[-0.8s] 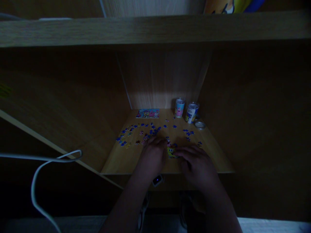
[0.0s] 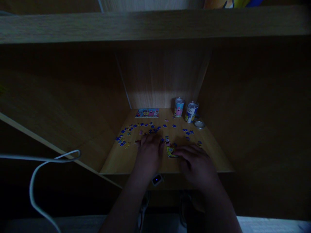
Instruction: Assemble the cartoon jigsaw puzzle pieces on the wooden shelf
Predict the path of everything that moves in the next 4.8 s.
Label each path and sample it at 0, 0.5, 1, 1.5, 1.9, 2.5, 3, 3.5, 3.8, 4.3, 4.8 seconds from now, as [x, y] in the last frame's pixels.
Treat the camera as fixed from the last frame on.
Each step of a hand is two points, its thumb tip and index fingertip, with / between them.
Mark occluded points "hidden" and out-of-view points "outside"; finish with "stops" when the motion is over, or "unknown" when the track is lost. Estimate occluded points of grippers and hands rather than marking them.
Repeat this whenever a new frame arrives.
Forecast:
left hand: [163, 143]/[163, 140] [161, 145]/[162, 142] [158, 146]/[167, 145] [158, 147]/[166, 148] [158, 146]/[165, 146] [163, 144]/[164, 144] [165, 145]/[165, 144] [165, 144]/[166, 144] [166, 145]/[167, 146] [166, 146]/[166, 149] [155, 145]/[163, 141]

